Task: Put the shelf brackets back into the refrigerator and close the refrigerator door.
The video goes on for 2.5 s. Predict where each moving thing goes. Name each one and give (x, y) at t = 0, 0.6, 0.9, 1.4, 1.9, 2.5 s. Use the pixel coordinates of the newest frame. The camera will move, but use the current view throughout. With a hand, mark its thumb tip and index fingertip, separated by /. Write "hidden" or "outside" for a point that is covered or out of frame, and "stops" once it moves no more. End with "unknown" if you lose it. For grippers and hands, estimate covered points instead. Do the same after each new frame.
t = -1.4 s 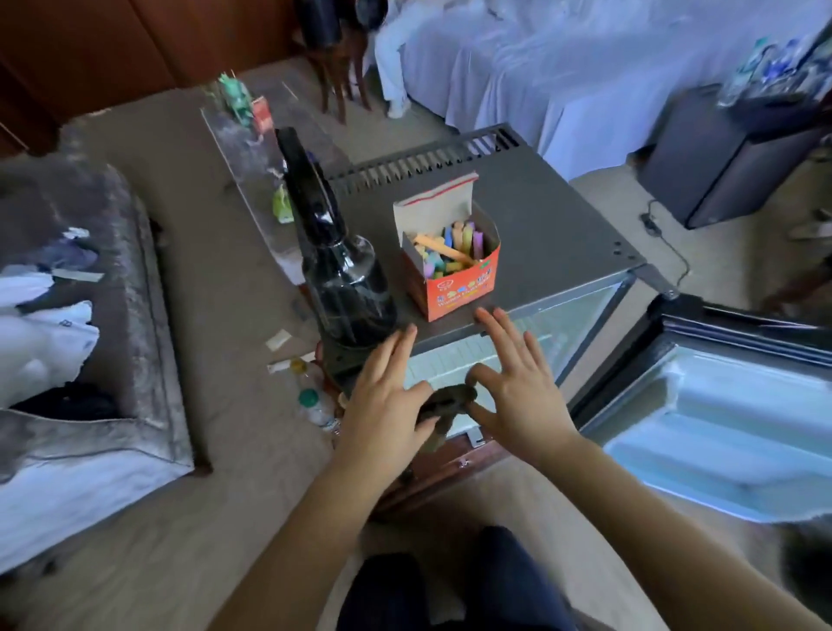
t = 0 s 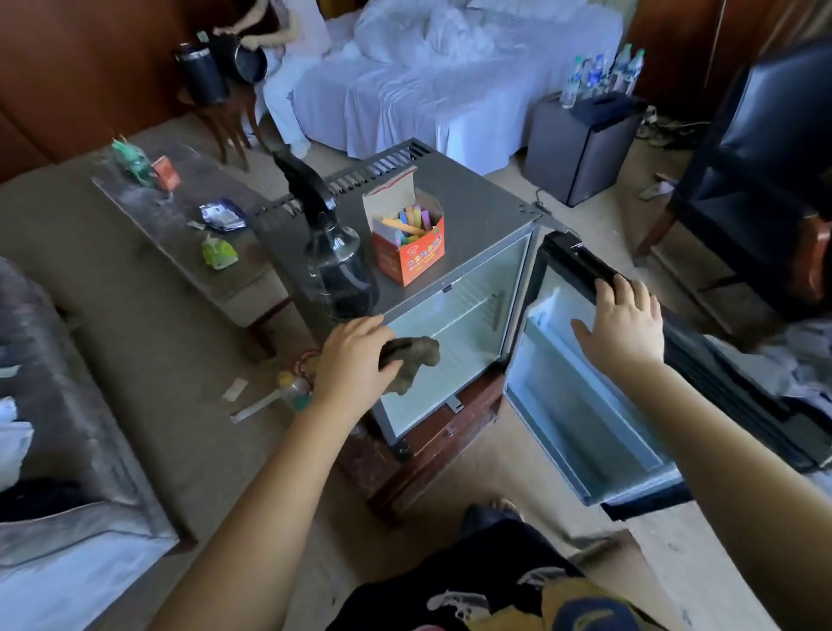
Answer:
dark olive cleaning cloth: (411, 358) (303, 392) (221, 421) (17, 388) (59, 264) (211, 227)
mini refrigerator door: (624, 388) (460, 374) (401, 358) (249, 360) hidden hidden
left hand: (395, 361)/(387, 348) (290, 399)/(279, 384) (210, 434)/(196, 418) (10, 385)/(5, 374) (51, 271)/(48, 263) (200, 222)/(200, 223)
right hand: (579, 323)/(607, 286) (457, 347)/(486, 316) (355, 379)/(360, 362) (37, 378)/(18, 361) (69, 255)/(67, 250) (222, 225)/(228, 227)

